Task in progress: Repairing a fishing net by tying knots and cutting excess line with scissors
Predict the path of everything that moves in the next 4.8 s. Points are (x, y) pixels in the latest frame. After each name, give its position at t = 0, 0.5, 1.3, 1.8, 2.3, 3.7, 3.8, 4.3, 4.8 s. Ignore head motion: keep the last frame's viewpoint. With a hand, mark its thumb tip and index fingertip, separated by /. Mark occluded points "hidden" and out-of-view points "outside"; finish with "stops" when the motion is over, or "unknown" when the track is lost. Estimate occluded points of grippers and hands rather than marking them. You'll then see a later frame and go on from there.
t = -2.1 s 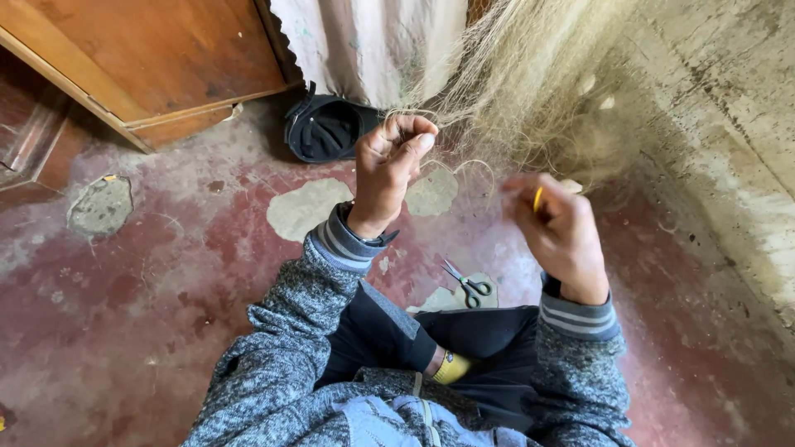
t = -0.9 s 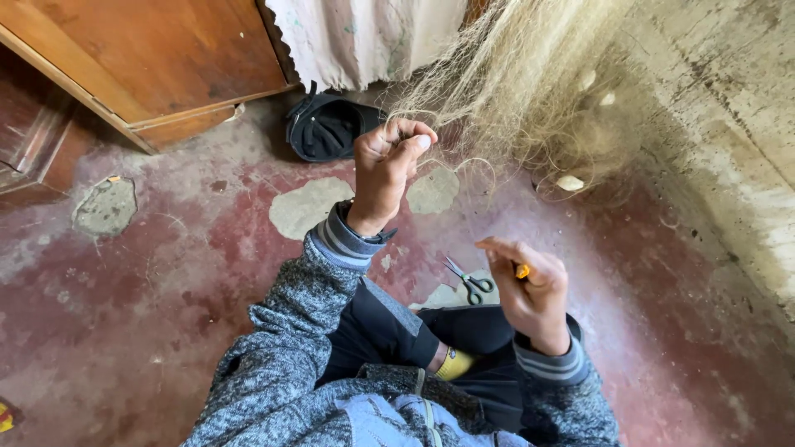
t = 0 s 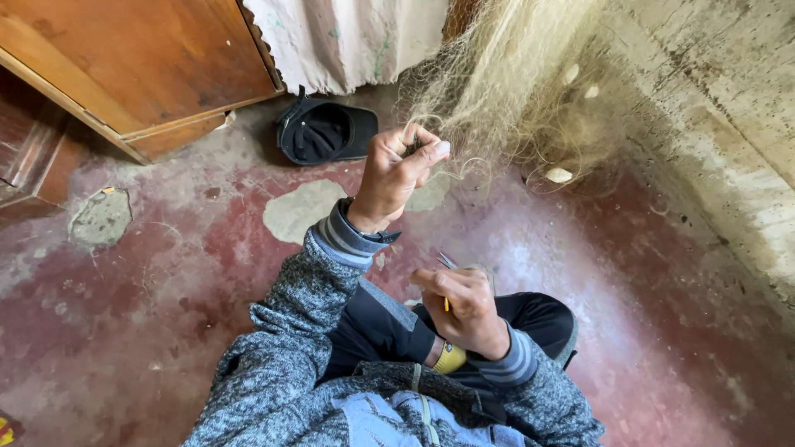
yellow netting needle: (446, 304) (522, 249) (504, 183) (513, 261) (522, 338) (525, 380) stops
black-handled scissors: (452, 267) (452, 267) (452, 267) (452, 267) (452, 267) (458, 263) (459, 265) (456, 268) (452, 217)
pale fishing net: (512, 75) (500, 76) (499, 83) (497, 48) (485, 41) (454, 56) (455, 53) (462, 55) (467, 55)
left hand: (444, 142)/(443, 150) (397, 127)/(416, 120) (382, 150)/(407, 127) (382, 148)/(415, 122) (386, 143)/(418, 117) (368, 134)/(393, 110) (363, 136)/(392, 111) (369, 137)/(397, 116) (379, 142)/(403, 121)
right hand: (426, 284)/(408, 282) (497, 235)/(481, 230) (485, 170)/(465, 154) (453, 319)/(454, 320) (566, 225)/(553, 181) (465, 283)/(470, 265) (467, 275)/(468, 264) (458, 281)/(451, 271) (452, 250)/(435, 213)

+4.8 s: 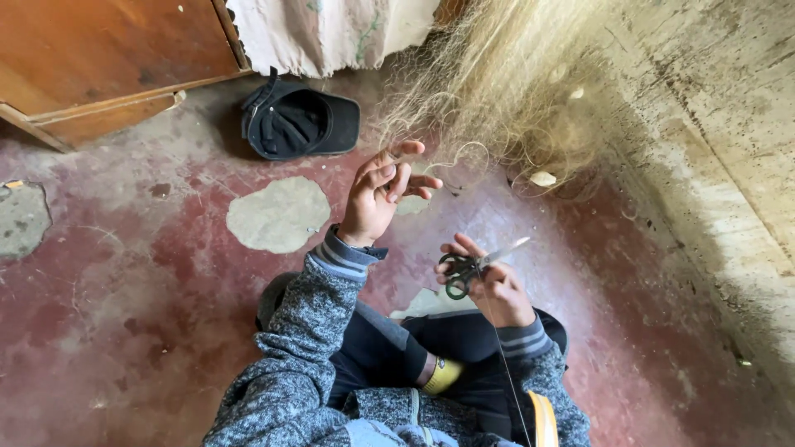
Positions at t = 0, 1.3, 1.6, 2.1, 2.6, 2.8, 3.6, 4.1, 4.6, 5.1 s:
yellow netting needle: (544, 421) (544, 421) (544, 421) (544, 421) (544, 421) (544, 421) (544, 421) (544, 421) (544, 421) (524, 262)
black-handled scissors: (478, 263) (469, 200) (473, 198) (476, 200) (476, 193) (474, 192) (473, 198) (461, 271) (439, 291) (439, 291)
left hand: (391, 169)/(418, 144) (406, 185)/(427, 152) (404, 186)/(426, 153) (405, 185)/(424, 152) (402, 186)/(424, 151) (403, 187)/(425, 152) (403, 188)/(425, 153) (381, 172)/(417, 140) (380, 178)/(415, 143) (382, 186)/(414, 151)
right hand: (473, 295)/(455, 253) (479, 230)/(485, 196) (486, 225)/(491, 191) (494, 225)/(496, 194) (495, 216)/(498, 186) (493, 213)/(495, 185) (489, 222)/(491, 194) (461, 283)/(459, 259) (489, 263)/(500, 227) (496, 263)/(486, 271)

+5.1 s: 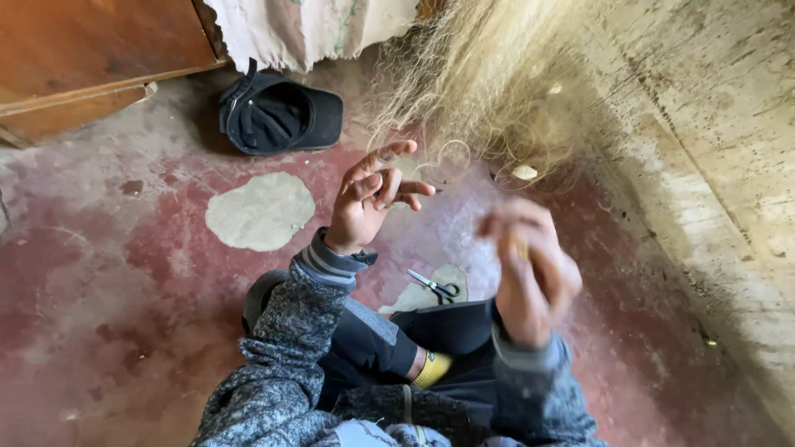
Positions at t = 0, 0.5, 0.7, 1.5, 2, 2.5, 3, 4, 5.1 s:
yellow netting needle: (519, 251) (446, 178) (456, 184) (470, 198) (501, 167) (483, 165) (492, 165) (481, 193) (493, 169)
left hand: (376, 177)/(408, 141) (387, 184)/(412, 143) (390, 186)/(414, 147) (394, 189)/(419, 154) (391, 190)/(418, 154) (395, 194)/(421, 157) (395, 191)/(421, 155) (398, 198)/(422, 159) (403, 201)/(427, 162)
right hand: (501, 253)/(489, 261) (445, 171)/(432, 163) (444, 171)/(433, 171) (446, 202)/(451, 152) (479, 165)/(469, 149) (455, 163)/(450, 158) (466, 166)/(462, 144) (467, 170)/(465, 156) (501, 154)/(468, 157)

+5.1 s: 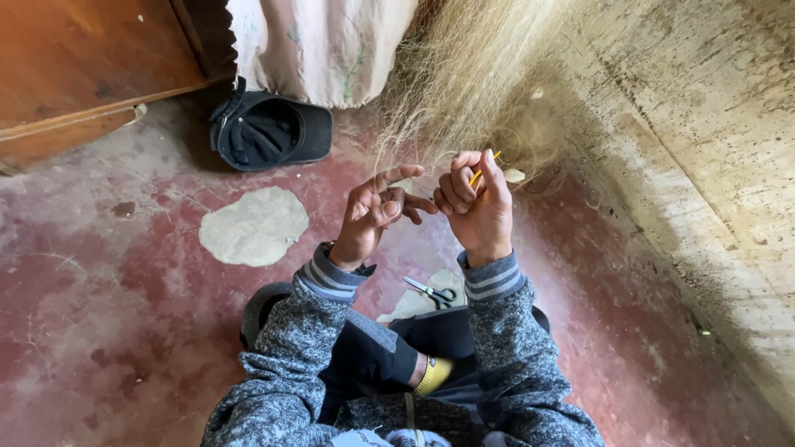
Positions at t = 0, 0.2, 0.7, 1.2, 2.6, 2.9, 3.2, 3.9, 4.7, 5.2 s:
yellow netting needle: (479, 173) (485, 163) (481, 178) (486, 171) (487, 172) (485, 174) (488, 178) (585, 240) (492, 214) (437, 198)
pale fishing net: (472, 75) (473, 77) (473, 79) (473, 81) (472, 95) (469, 94) (468, 97) (469, 96) (463, 94) (455, 93)
left hand: (395, 204)/(416, 167) (395, 204)/(414, 165) (396, 205)/(415, 165) (397, 206)/(416, 167) (368, 188)/(403, 157) (366, 185)/(400, 156) (375, 198)/(409, 164) (387, 205)/(412, 169) (407, 204)/(410, 161) (412, 208)/(416, 164)
right hand: (485, 156)/(455, 160) (463, 161)/(455, 159) (459, 175)/(451, 161) (460, 170)/(453, 162) (464, 174)/(456, 165) (461, 176)/(453, 167) (464, 178)/(458, 169) (584, 243)/(569, 236) (469, 229)/(456, 223) (446, 211)/(447, 177)

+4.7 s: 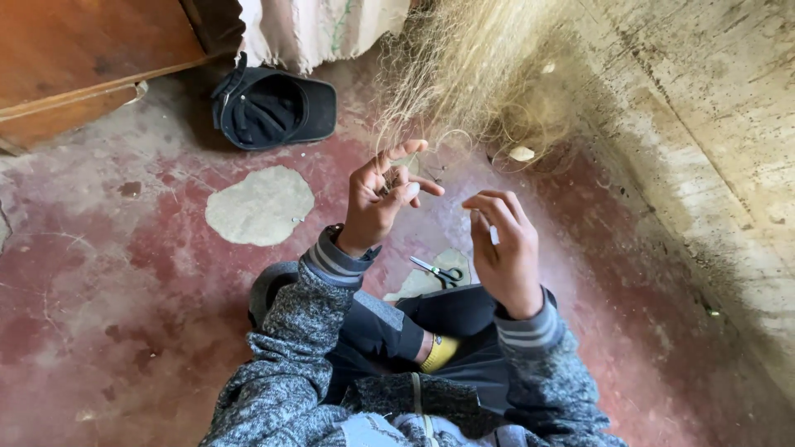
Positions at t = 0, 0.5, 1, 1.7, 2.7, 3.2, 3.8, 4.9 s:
yellow netting needle: (504, 193) (446, 177) (439, 179) (437, 198) (408, 86) (409, 73) (266, 157) (542, 162)
pale fishing net: (475, 65) (466, 64) (469, 59) (459, 74) hidden hidden (457, 50) (464, 84)
left hand: (415, 183)/(418, 139) (420, 188)/(424, 141) (427, 189)/(425, 144) (409, 165)/(415, 147) (439, 183)/(412, 191) (438, 177)/(420, 184) (430, 184)/(425, 197) (405, 161)/(417, 153)
right hand: (479, 208)/(466, 202) (455, 190)/(457, 154) (440, 172)/(438, 166) (445, 181)/(454, 184) (422, 106)/(394, 75) (422, 95)/(405, 81) (361, 125)/(340, 109) (548, 145)/(544, 140)

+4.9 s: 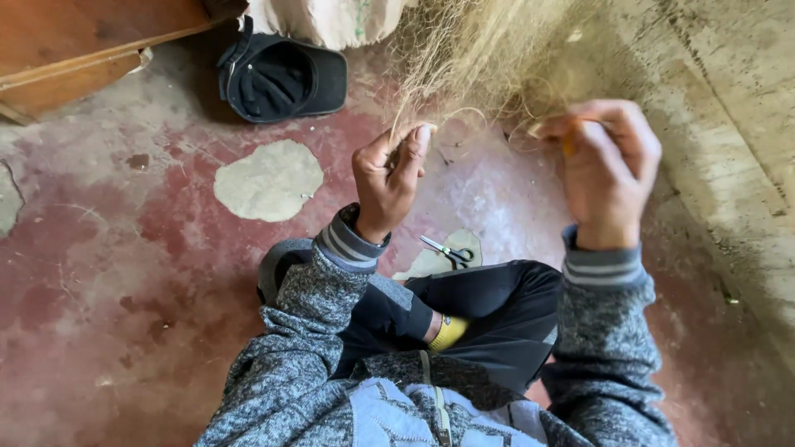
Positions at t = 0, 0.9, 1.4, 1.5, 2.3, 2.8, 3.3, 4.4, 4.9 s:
yellow netting needle: (570, 139) (477, 135) (491, 139) (488, 148) (464, 149) (469, 163) (610, 184) (598, 126) (602, 59)
pale fishing net: (487, 50) (483, 57) (485, 64) (485, 64) (478, 61) (478, 58) (494, 61) (474, 58) (472, 60)
left hand: (419, 136)/(433, 128) (423, 136)/(432, 133) (425, 135)/(433, 133) (425, 134)/(433, 132) (432, 141)/(437, 134) (434, 139)/(442, 135) (437, 160)/(445, 127) (435, 146)/(428, 110) (433, 145)/(426, 111)
right hand: (578, 121)/(574, 114) (471, 132)/(465, 131) (492, 131)/(483, 129) (483, 134)/(476, 133) (462, 138)/(461, 128) (474, 159)/(473, 144) (585, 190)/(599, 182) (559, 119)/(554, 123) (564, 50)/(554, 60)

